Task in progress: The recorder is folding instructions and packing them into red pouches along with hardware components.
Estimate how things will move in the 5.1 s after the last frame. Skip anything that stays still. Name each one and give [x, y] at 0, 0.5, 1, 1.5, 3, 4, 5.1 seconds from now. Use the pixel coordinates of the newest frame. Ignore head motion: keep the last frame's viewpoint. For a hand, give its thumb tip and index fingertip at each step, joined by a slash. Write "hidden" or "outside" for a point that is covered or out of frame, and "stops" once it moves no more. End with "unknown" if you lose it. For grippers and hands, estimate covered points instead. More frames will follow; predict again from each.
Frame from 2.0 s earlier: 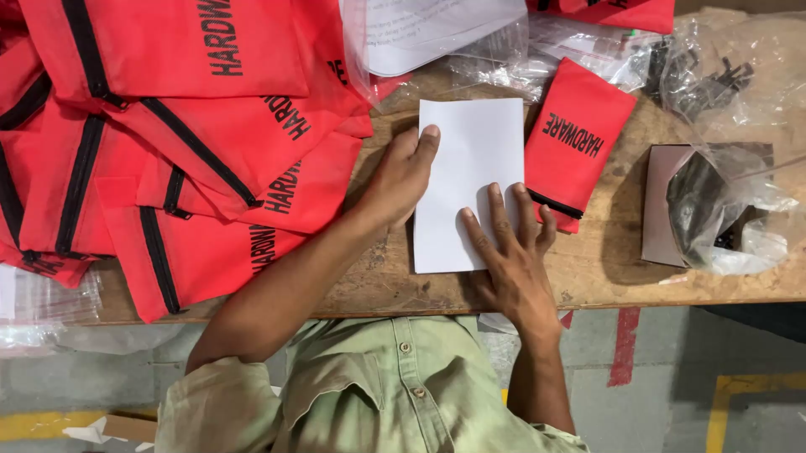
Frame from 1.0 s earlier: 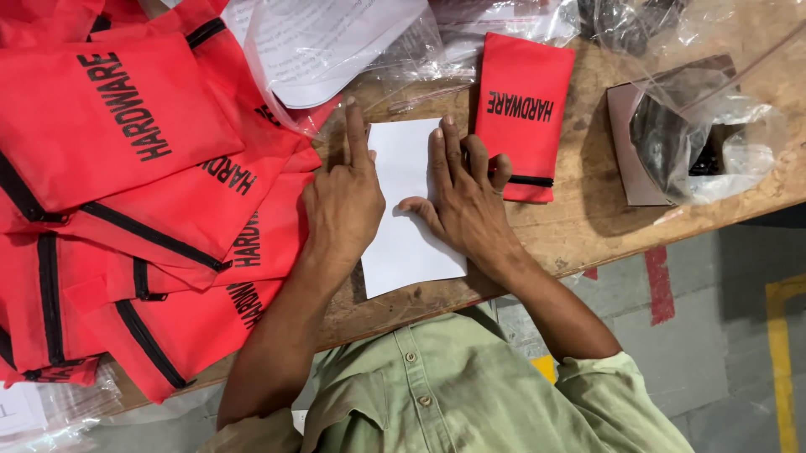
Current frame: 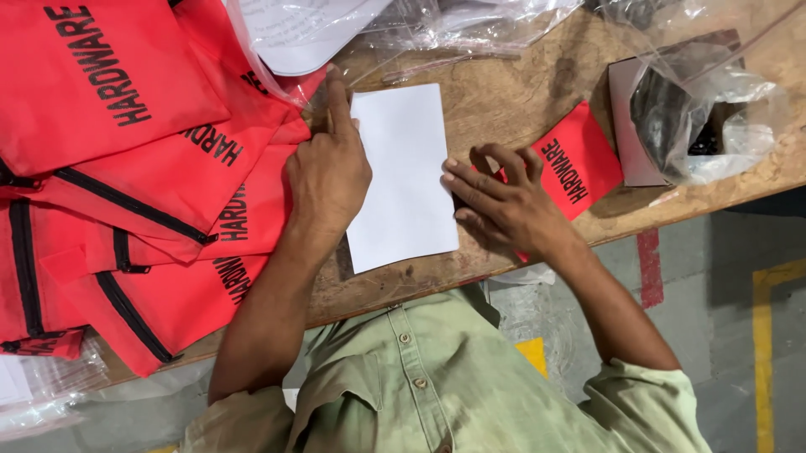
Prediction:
white instruction sheet: [401, 177] [400, 172] [402, 190] [446, 95] [412, 135] [417, 129] [421, 137]
left hand: [357, 123]/[324, 68] [353, 124]/[320, 68] [383, 131]/[357, 66] [428, 199]/[447, 172] [413, 195]/[374, 148] [412, 191]/[401, 143] [417, 195]/[408, 144]
right hand: [458, 210]/[449, 172] [459, 230]/[455, 189] [497, 228]/[494, 199] [487, 136]/[485, 140] [439, 202]/[407, 162] [484, 179]/[482, 148] [438, 135]/[464, 111]

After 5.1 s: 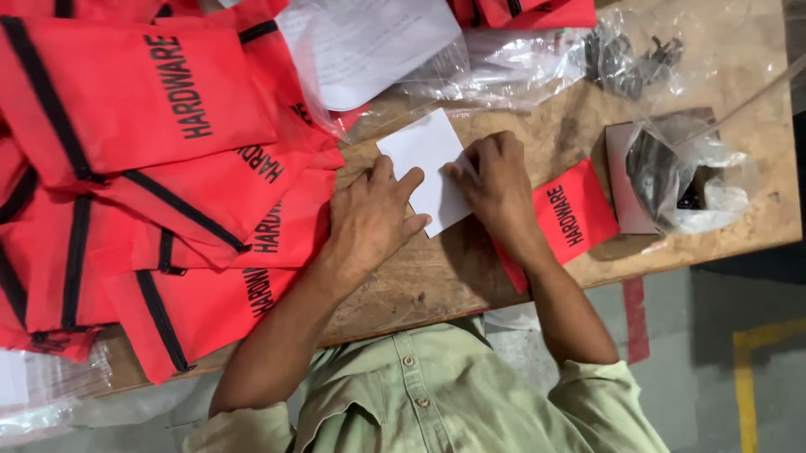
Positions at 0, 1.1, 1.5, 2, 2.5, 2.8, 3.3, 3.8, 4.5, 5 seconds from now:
white instruction sheet: [431, 170] [435, 156] [478, 248] [517, 254] [499, 233] [497, 231] [509, 245] [515, 216] [489, 245] [478, 251]
small red HARDWARE zip pouch: [562, 219] [458, 214] [421, 156] [423, 165] [423, 167] [426, 166] [427, 166] [423, 168] [414, 167] [410, 164]
left hand: [425, 223]/[418, 176] [373, 161]/[379, 136] [452, 230]/[452, 219] [448, 208]/[446, 203] [448, 214]/[440, 214] [453, 214]/[445, 208] [449, 202]/[439, 197] [464, 221]/[452, 214] [455, 199]/[454, 197] [463, 220]/[473, 200]
right hand: [445, 169]/[470, 149] [439, 245]/[430, 217] [523, 231]/[534, 186] [541, 253]/[536, 235] [525, 232]/[518, 213] [522, 228]/[515, 212] [534, 245]/[524, 229] [529, 218]/[526, 198] [494, 251]/[493, 222] [478, 263]/[470, 238]

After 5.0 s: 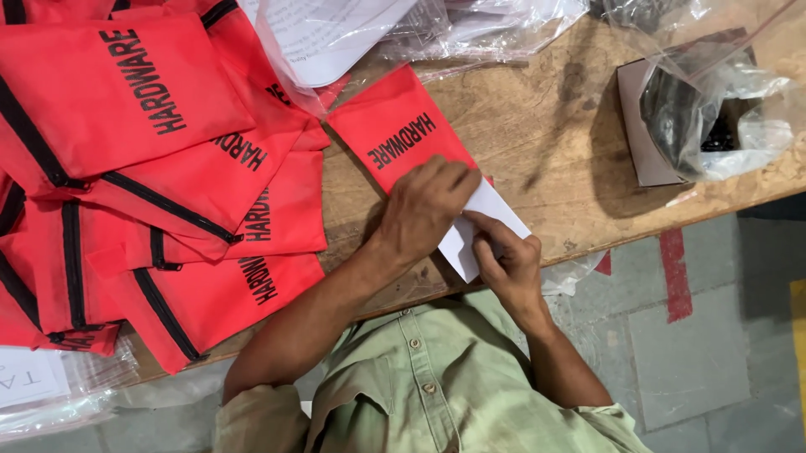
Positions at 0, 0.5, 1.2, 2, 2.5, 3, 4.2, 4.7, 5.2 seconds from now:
small red HARDWARE zip pouch: [403, 138] [403, 139] [442, 167] [425, 162] [434, 164] [437, 164] [421, 176] stops
bunch of small black screws: hidden hidden hidden hidden hidden hidden [765, 107] [420, 154] [415, 152]
left hand: [461, 195]/[471, 173] [442, 186]/[452, 166] [483, 214]/[495, 194] [456, 195]/[461, 168] [461, 196]/[467, 169] [464, 195]/[469, 167] [441, 149]/[460, 134] [379, 128]/[437, 122] [351, 126]/[417, 114]
right hand: [480, 240]/[470, 214] [480, 238]/[507, 190] [484, 220]/[510, 174] [519, 176]/[538, 152] [769, 188]/[766, 173] [689, 148]/[702, 134] [776, 98]/[769, 87] [439, 155]/[423, 135] [446, 122]/[431, 109]

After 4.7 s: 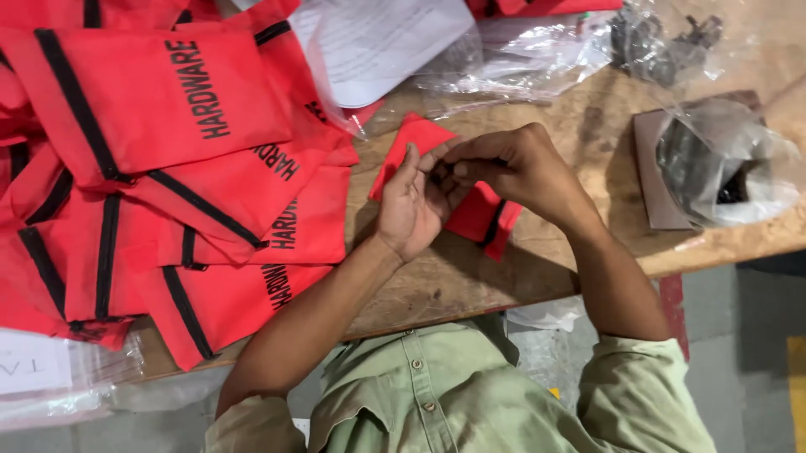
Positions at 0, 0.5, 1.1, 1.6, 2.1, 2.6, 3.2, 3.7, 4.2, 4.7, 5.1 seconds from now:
bunch of small black screws: [446, 170] [440, 168] [444, 160] [444, 159] [445, 164] [443, 164] [443, 164] [443, 164] [444, 165] [437, 170] [421, 178]
left hand: [407, 143]/[461, 143] [382, 139]/[444, 134] [380, 141]/[443, 133] [376, 141]/[439, 131] [376, 143]/[439, 134] [374, 141]/[438, 131] [374, 143]/[439, 132] [376, 144]/[438, 133] [375, 143]/[439, 133] [379, 147]/[440, 137] [390, 144]/[442, 135]
right hand: [464, 173]/[450, 153] [472, 143]/[459, 130] [504, 110]/[459, 110] [496, 124]/[465, 106] [485, 138]/[462, 112] [504, 113]/[461, 109] [510, 108]/[462, 110] [511, 107]/[460, 111] [514, 106]/[461, 111] [504, 135]/[451, 117] [517, 135]/[502, 113]

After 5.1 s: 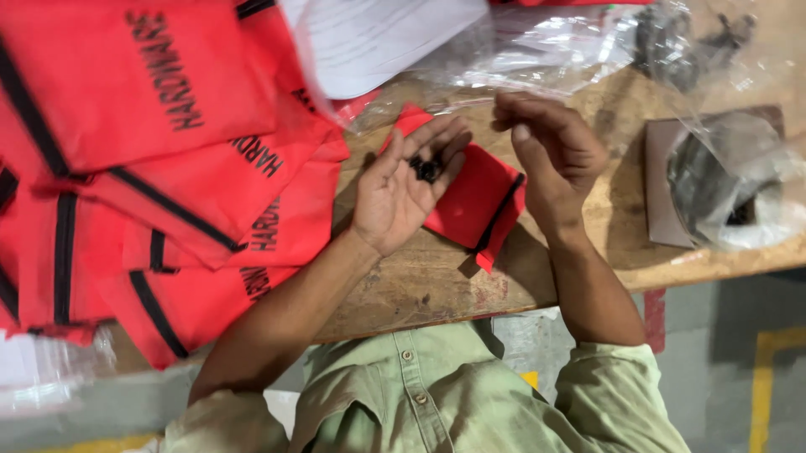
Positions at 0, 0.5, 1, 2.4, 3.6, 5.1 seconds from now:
bunch of small black screws: [426, 167] [456, 165] [454, 158] [452, 159] [455, 159] [449, 172]
left hand: [394, 127]/[452, 119] [431, 123]/[480, 117] [430, 116]/[477, 112] [425, 114]/[480, 113] [428, 114]/[481, 112] [416, 126]/[474, 125]
right hand: [541, 130]/[525, 102] outside [756, 3]/outside [718, 11]/[725, 20] [730, 21]/[718, 14] [557, 150]/[559, 116]

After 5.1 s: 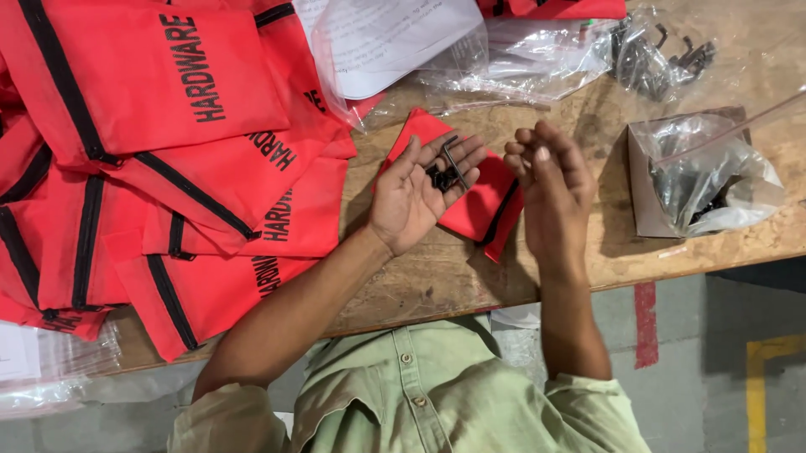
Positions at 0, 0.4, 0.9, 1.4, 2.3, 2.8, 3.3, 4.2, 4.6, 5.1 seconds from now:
small red HARDWARE zip pouch: [458, 184] [458, 184] [458, 184] [443, 178] [464, 159] [486, 163] [479, 168] [472, 173] [452, 177] [456, 185]
bunch of small black screws: [442, 177] [457, 173] [491, 181] [549, 202] hidden hidden hidden hidden hidden hidden
black hex key: [453, 161] [465, 151] [502, 162] [557, 182] hidden hidden hidden hidden hidden hidden
left hand: [411, 135]/[463, 134] [434, 139]/[475, 128] [495, 176]/[491, 118] [484, 210]/[480, 190] [504, 209]/[500, 196] [498, 194]/[494, 184] [491, 209]/[494, 186] [471, 246]/[506, 197] [491, 246]/[511, 247] [486, 244]/[499, 252]
right hand: [541, 153]/[541, 123] [529, 164]/[507, 129] [529, 156]/[500, 129] [618, 179]/[548, 151] [559, 159]/[500, 185] [573, 143]/[470, 163] [504, 188]/[502, 212] [502, 232]/[504, 227] [496, 253]/[498, 224] [534, 218]/[534, 184]

